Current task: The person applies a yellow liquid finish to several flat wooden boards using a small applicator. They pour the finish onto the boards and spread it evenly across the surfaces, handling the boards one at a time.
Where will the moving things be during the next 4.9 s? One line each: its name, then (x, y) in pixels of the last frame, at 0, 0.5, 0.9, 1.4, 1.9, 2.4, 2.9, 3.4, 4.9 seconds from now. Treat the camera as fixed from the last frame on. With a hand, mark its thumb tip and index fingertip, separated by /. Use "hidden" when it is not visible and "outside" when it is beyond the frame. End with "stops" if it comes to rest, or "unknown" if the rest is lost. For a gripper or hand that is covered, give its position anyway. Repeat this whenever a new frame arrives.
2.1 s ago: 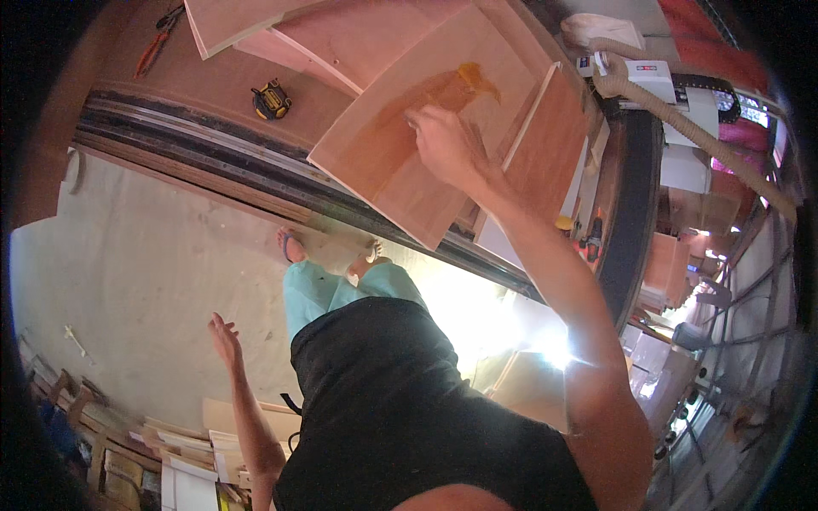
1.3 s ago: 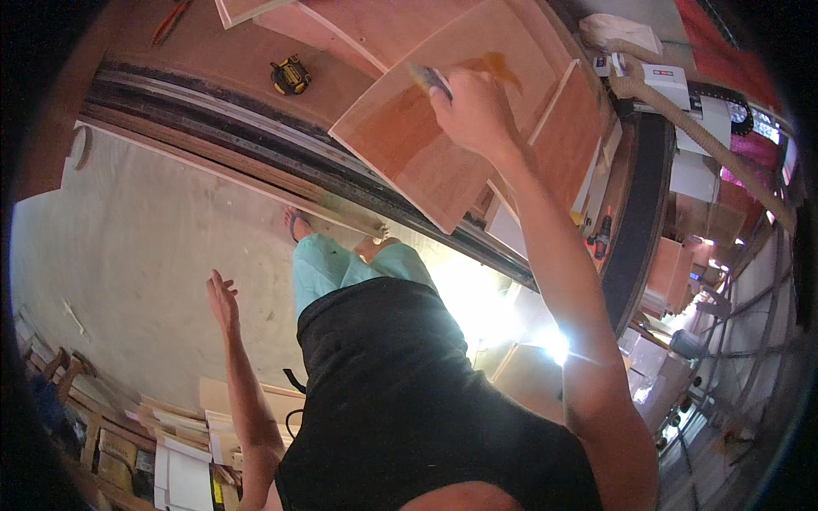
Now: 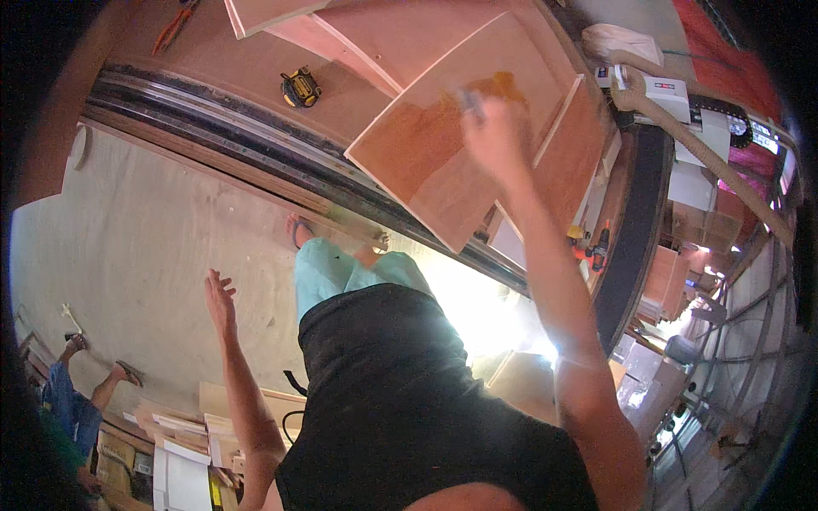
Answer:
flat metal scraper: (469, 102) (369, 118) (413, 138) (356, 200) (490, 157) (533, 126) (492, 103) (503, 139) (525, 128)
left hand: (213, 272)/(219, 273) (211, 274)/(219, 274) (215, 271)/(223, 272) (232, 229)/(239, 230) (238, 241)/(244, 244) (247, 269)/(251, 270) (273, 333)/(274, 334) (276, 337)/(276, 336) (292, 349)/(290, 347)
right hand: (462, 118)/(464, 124) (382, 131)/(392, 139) (422, 156)/(426, 161) (378, 211)/(386, 213) (484, 184)/(480, 177) (531, 143)/(534, 148) (500, 114)/(497, 113) (508, 163)/(508, 160) (527, 143)/(518, 128)

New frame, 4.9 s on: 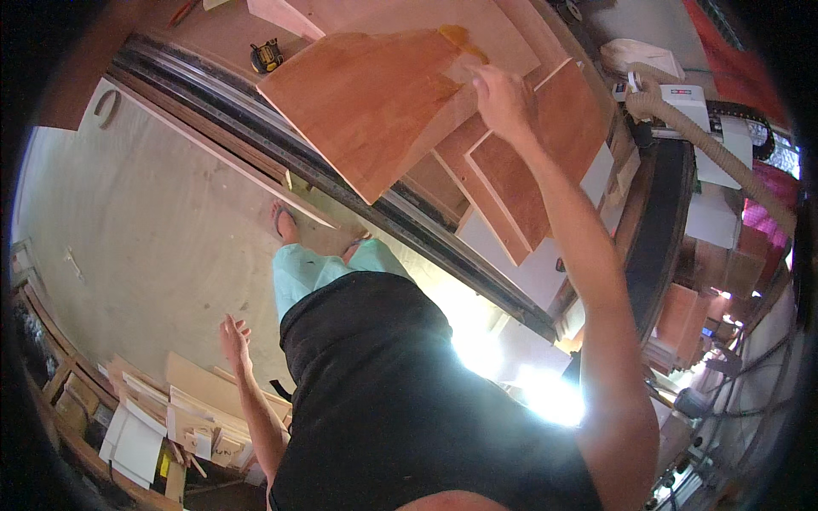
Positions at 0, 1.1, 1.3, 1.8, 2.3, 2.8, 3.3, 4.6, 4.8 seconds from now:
flat metal scraper: (470, 72) (464, 63) (441, 93) (458, 74) (433, 115) (465, 54) (470, 100) (493, 91) (468, 73)
left hand: (226, 315)/(231, 317) (238, 324)/(236, 322) (227, 318)/(226, 316) (230, 309)/(229, 308) (220, 323)/(220, 320) (260, 350)/(258, 348) (263, 345)/(262, 342) (253, 350)/(252, 346) (245, 350)/(242, 345)
right hand: (473, 88)/(463, 74) (477, 76)/(458, 65) (464, 105)/(445, 96) (486, 84)/(459, 71) (465, 101)/(442, 94) (485, 63)/(467, 53) (494, 110)/(465, 101) (515, 87)/(484, 85) (501, 74)/(472, 65)

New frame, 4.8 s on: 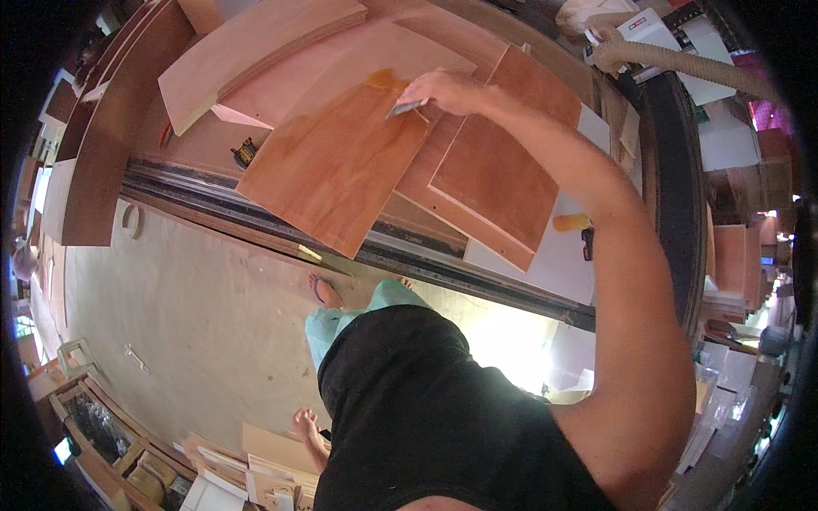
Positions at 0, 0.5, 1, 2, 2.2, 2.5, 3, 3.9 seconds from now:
flat metal scraper: (405, 109) (407, 118) (332, 81) (331, 86) (318, 92) (296, 104) (369, 86) (316, 82)
left hand: (303, 408)/(300, 405) (274, 393)/(271, 389) (256, 379)/(256, 376) (199, 295)/(203, 294) (196, 309)/(201, 307) (193, 256)/(197, 252) stops
right hand: (435, 95)/(405, 100) (431, 106)/(407, 114) (360, 81)/(335, 80) (334, 90)/(346, 91) (303, 129)/(313, 133) (286, 118)/(302, 123) (357, 92)/(372, 96) (309, 99)/(318, 105)

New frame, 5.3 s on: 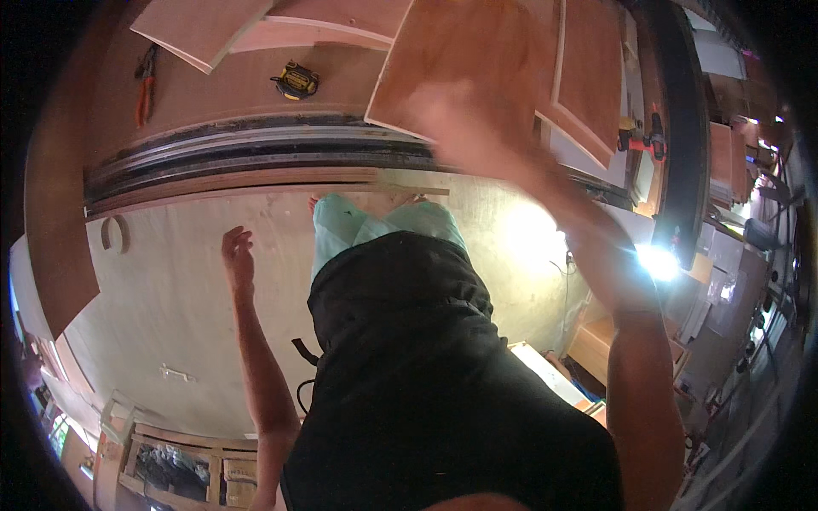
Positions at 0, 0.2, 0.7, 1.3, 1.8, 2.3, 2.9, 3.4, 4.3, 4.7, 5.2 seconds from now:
flat metal scraper: hidden (471, 42) (567, 172) (499, 187) (461, 199) (575, 206) outside outside (623, 129) (632, 149) (634, 117)
plywood board with yellow finish: (463, 45) (463, 45) (463, 45) (449, 28) (454, 37) (478, 41) (438, 76) (398, 70) (429, 55) (428, 46) (427, 46)
left hand: (244, 234)/(244, 226) (245, 247)/(244, 241) (294, 174)/(290, 166) outside outside outside (267, 177)/(277, 164) (314, 178)/(320, 174) (497, 59)/(460, 25) (491, 52)/(453, 18) (493, 52)/(462, 21)
right hand: (420, 117)/(411, 110) (479, 68)/(466, 56) (576, 181)/(560, 173) (506, 205)/(486, 181) (508, 209)/(493, 183) (566, 213)/(563, 194) outside outside (633, 146)/(621, 131) (641, 164)/(633, 149) (642, 132)/(639, 111)

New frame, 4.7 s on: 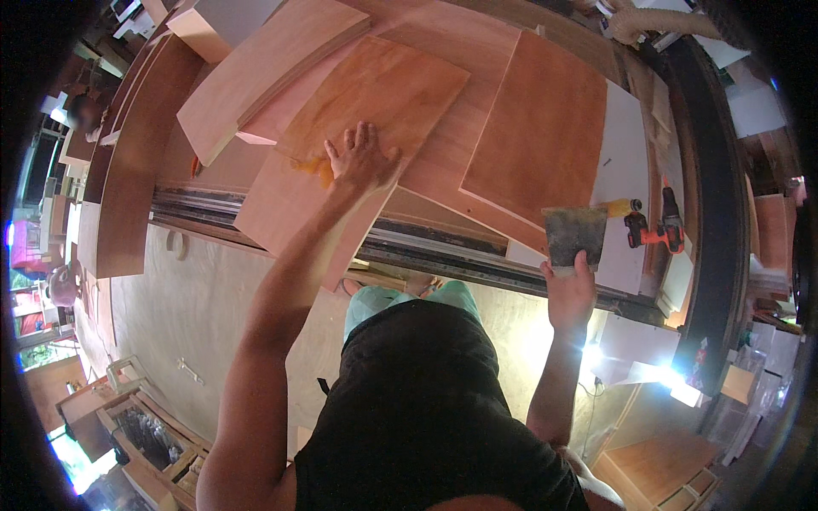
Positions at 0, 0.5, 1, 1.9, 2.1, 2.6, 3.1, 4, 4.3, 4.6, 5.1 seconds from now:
flat metal scraper: (574, 238) (547, 189) (307, 159) (427, 83) (423, 88) (398, 110) (371, 137) (333, 213) (284, 210) (300, 124) (341, 172)
left hand: (397, 151)/(367, 125) (396, 151)/(374, 126) (290, 262)/(263, 265) (304, 373)/(301, 371) (339, 410)/(337, 409) (331, 386)/(329, 383) (328, 391)/(326, 387) (346, 392)/(344, 389) (329, 386)/(328, 383) (303, 384)/(303, 382) (292, 371)/(292, 368)
right hand: (586, 256)/(579, 238) (557, 207)/(561, 180) (320, 141)/(302, 156) (445, 73)/(421, 87) (443, 85)/(430, 89) (313, 200)/(318, 193) (388, 124)/(371, 146) (294, 206)/(309, 199) (269, 188)/(278, 186) (306, 118)/(296, 116) (363, 154)/(338, 166)

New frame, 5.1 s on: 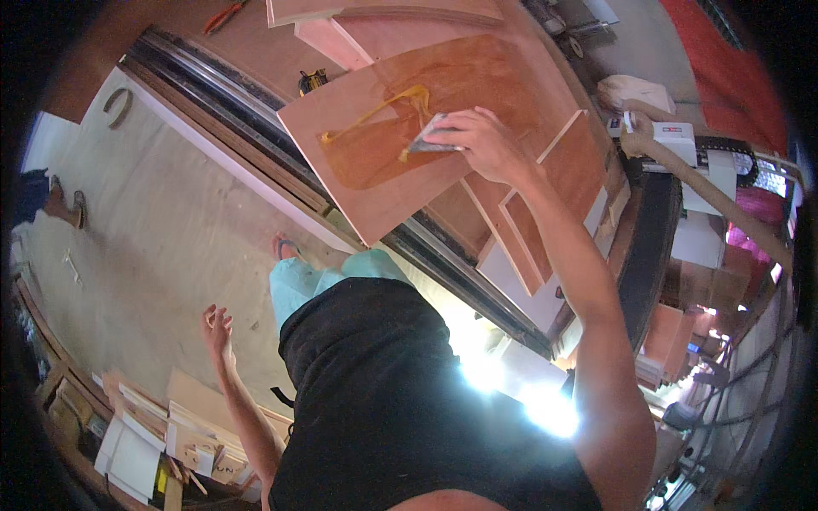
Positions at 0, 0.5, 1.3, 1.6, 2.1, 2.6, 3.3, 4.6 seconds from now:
flat metal scraper: (433, 135) (494, 141) (520, 132) (490, 138) (458, 142) (480, 121) (523, 109) (521, 123)
left hand: (219, 310)/(216, 305) (275, 358)/(268, 353) (295, 382)/(288, 378) (280, 374)/(272, 369) (265, 367)/(255, 361) (275, 369)/(267, 363) (280, 372)/(273, 366) (282, 371)/(275, 365)
right hand: (466, 136)/(436, 130) (519, 143)/(494, 142) (536, 134)/(516, 138) (512, 137)/(488, 136) (481, 145)/(455, 144) (494, 130)/(474, 120) (529, 117)/(530, 118) (537, 126)/(521, 119)

